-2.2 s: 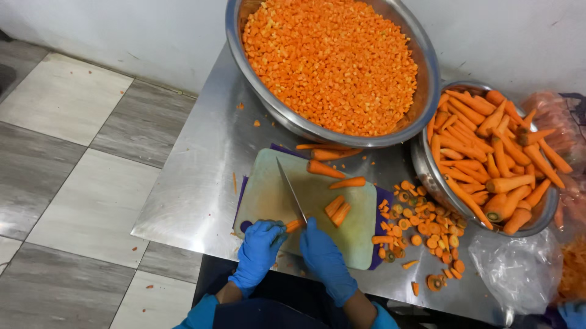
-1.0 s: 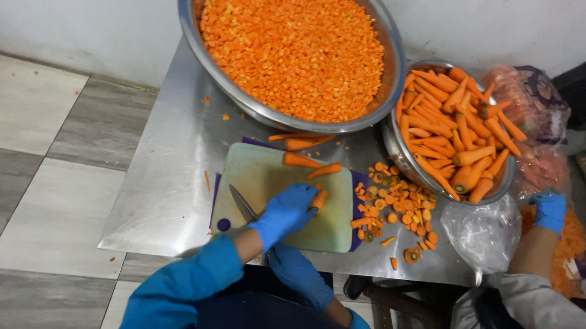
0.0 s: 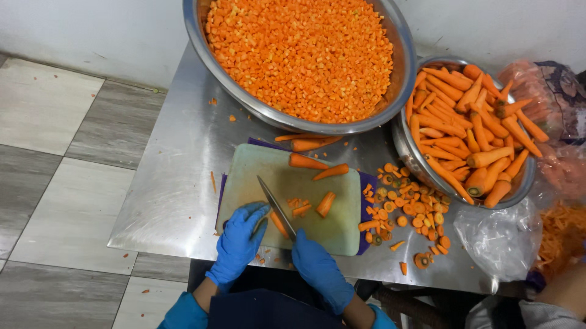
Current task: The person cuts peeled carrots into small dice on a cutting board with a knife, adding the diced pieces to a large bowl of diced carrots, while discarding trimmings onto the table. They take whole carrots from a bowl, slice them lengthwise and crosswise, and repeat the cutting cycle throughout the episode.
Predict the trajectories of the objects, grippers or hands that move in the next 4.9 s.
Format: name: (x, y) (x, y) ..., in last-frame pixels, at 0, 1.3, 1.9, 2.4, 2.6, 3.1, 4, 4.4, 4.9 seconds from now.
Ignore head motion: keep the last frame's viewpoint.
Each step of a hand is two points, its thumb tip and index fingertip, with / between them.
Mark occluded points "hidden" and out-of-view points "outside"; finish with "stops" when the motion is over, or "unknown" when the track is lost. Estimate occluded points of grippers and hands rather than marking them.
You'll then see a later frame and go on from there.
kitchen knife: (277, 208) (271, 190) (264, 191) (265, 194) (259, 198) (266, 192) (290, 182) (278, 204) (275, 207)
split carrot piece: (277, 222) (268, 218) (268, 218) (269, 219) (268, 220) (266, 220) hidden hidden hidden
thick carrot piece: (326, 204) (326, 204) (326, 204) (326, 204) (326, 204) (326, 204) (303, 227) (278, 227) (277, 229)
left hand: (266, 223)/(267, 207) (261, 228)/(258, 217) (261, 230)/(258, 220) (261, 228)/(252, 217) (262, 227)/(252, 217) (260, 222)/(248, 206) (297, 228)/(316, 219) (267, 222)/(259, 201) (268, 224)/(261, 208)
right hand: (295, 251)/(300, 232) (286, 223)/(292, 218) (277, 225)/(284, 211) (277, 230)/(284, 223) (274, 232)/(280, 222) (278, 222)/(282, 215) (301, 226)/(298, 212) (299, 244)/(303, 226) (293, 243)/(298, 231)

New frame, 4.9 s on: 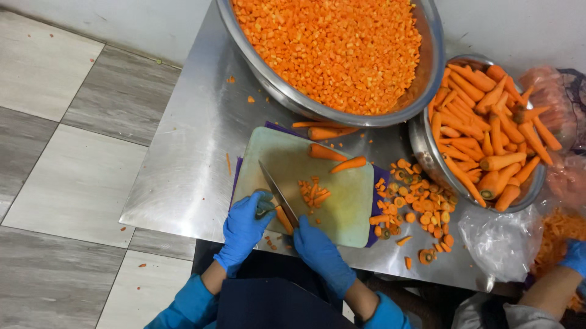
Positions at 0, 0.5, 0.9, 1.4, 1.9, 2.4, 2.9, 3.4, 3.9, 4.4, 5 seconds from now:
kitchen knife: (279, 196) (276, 196) (314, 185) (290, 176) (283, 176) (274, 183) (267, 185) (266, 183) (271, 186) (288, 177) (321, 200)
thick carrot piece: (283, 218) (281, 219) (278, 204) (278, 204) (277, 206) (275, 208) (272, 208) (273, 208) (272, 207) hidden hidden
left hand: (274, 213)/(269, 196) (276, 216)/(270, 197) (277, 215)/(285, 197) (267, 217)/(265, 199) (270, 218)/(262, 201) (272, 219)/(263, 200) (270, 219)/(260, 197) (271, 218)/(261, 196) (270, 219)/(261, 195) (271, 218)/(258, 191) (320, 188)/(324, 175)
right hand: (296, 232)/(301, 221) (293, 232)/(299, 219) (322, 225)/(326, 216) (297, 214)/(307, 201) (294, 215)/(302, 206) (288, 220)/(294, 210) (282, 225)/(289, 217) (278, 216)/(286, 212) (284, 225)/(291, 212) (296, 217)/(302, 209) (314, 221)/(321, 216)

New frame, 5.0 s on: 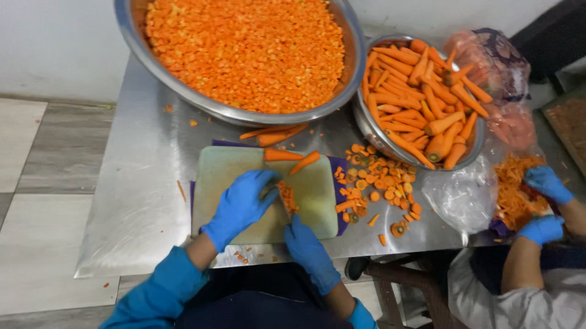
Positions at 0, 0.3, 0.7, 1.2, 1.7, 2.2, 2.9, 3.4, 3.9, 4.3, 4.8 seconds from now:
kitchen knife: (287, 203) (264, 191) (268, 186) (259, 199) (263, 209) (258, 207) (261, 207) (278, 198) (264, 201) (300, 189) (268, 191)
narrow carrot piece: (345, 206) (345, 202) (317, 207) (259, 221) (262, 223) (265, 228) (268, 224) (268, 222) (270, 224) (268, 224) (252, 215)
left hand: (275, 191)/(276, 178) (346, 193)/(351, 185) (314, 210)/(322, 197) (254, 214)/(250, 198) (256, 214)/(245, 199) (257, 217)/(247, 204) (258, 220)/(246, 201) (262, 217)/(252, 199) (268, 212)/(259, 199) (262, 227)/(282, 211) (255, 225)/(247, 202)
right hand: (285, 225)/(291, 218) (284, 238)/(287, 226) (293, 230)/(293, 221) (279, 233)/(284, 217) (284, 249)/(289, 228) (277, 249)/(283, 231) (282, 248)/(285, 230) (289, 231)/(297, 218) (281, 236)/(285, 223) (308, 227)/(314, 209) (283, 229)/(289, 217)

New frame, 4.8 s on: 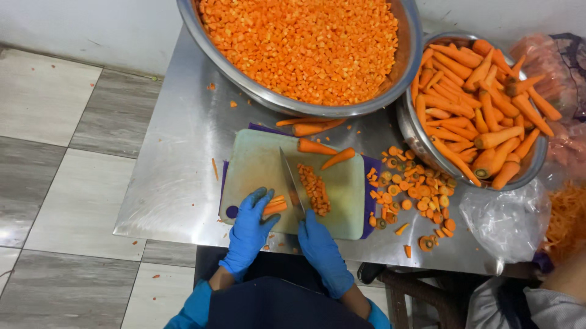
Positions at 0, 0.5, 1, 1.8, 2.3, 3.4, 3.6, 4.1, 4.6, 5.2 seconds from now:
kitchen knife: (292, 185) (270, 180) (269, 181) (265, 186) (287, 187) (269, 177) (267, 177) (352, 167) (268, 171) (374, 169)
small tapered carrot: (339, 158) (339, 158) (339, 158) (339, 158) (339, 158) (263, 205) (264, 207) (263, 200) (258, 210) (268, 205)
left hand: (276, 218)/(271, 194) (268, 219)/(269, 205) (267, 220)/(268, 204) (267, 220)/(261, 203) (257, 189)/(253, 178) (265, 214)/(265, 193) (267, 215)/(267, 195) (265, 208)/(259, 185) (256, 220)/(252, 205) (261, 216)/(259, 199)
right hand: (302, 225)/(309, 214) (287, 220)/(292, 210) (284, 216)/(290, 212) (279, 225)/(287, 218) (294, 221)/(300, 217) (281, 221)/(287, 199) (282, 218)/(289, 198) (349, 207)/(366, 187) (279, 208)/(284, 201) (365, 205)/(368, 197)

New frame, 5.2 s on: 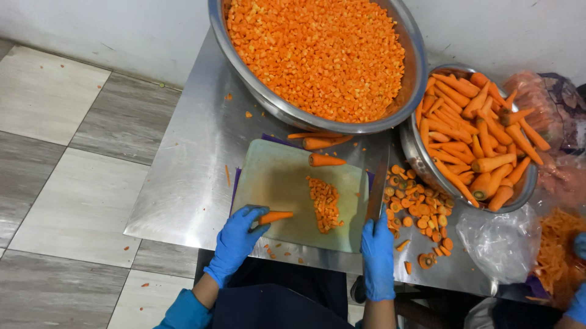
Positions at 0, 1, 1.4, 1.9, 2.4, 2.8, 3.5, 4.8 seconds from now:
kitchen knife: (377, 187) (284, 206) (301, 207) (288, 189) (291, 191) (290, 197) (295, 185) (299, 187)
small tapered carrot: (274, 217) (278, 221) (273, 204) (276, 213) (280, 214) (280, 208) hidden (277, 199)
left hand: (267, 226)/(266, 210) (276, 232)/(282, 207) (273, 210)/(275, 195) (278, 221)/(276, 202) (280, 217)/(293, 203) (285, 216)/(286, 201) (286, 210)/(298, 198) (294, 204)/(297, 184)
right hand: (367, 221)/(370, 214) (295, 242)/(301, 226) (307, 241)/(313, 227) (300, 229)/(301, 217) (303, 231)/(307, 217) (300, 236)/(306, 220) (305, 229)/(310, 217) (307, 228)/(315, 215)

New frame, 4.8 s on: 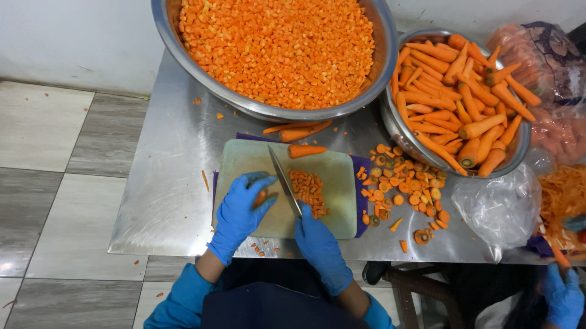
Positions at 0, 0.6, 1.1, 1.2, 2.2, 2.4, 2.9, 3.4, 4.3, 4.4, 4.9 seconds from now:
kitchen knife: (285, 181) (309, 202) (299, 206) (298, 210) (313, 193) (302, 197) (306, 191) (295, 193) (294, 184) (294, 187) (284, 194)
small tapered carrot: (261, 196) (260, 197) (260, 197) (260, 197) (268, 191) (280, 187) (285, 188) (237, 189) (236, 200) (247, 207) (268, 214)
left hand: (275, 200)/(274, 179) (278, 236)/(290, 225) (282, 220)/(285, 209) (285, 214)/(287, 203) (291, 224)/(295, 214) (293, 224)/(290, 214) (286, 199)/(283, 181) (241, 197)/(230, 188) (237, 216)/(233, 197) (242, 220)/(237, 200) (263, 215)/(260, 195)
right hand: (297, 221)/(304, 207) (318, 243)/(324, 228) (313, 246)/(318, 231) (314, 250)/(319, 234) (320, 233)/(324, 227) (311, 236)/(317, 224) (315, 231)/(321, 224) (305, 232)/(312, 219) (303, 225)/(311, 212) (300, 233)/(307, 221) (296, 229)/(302, 218)

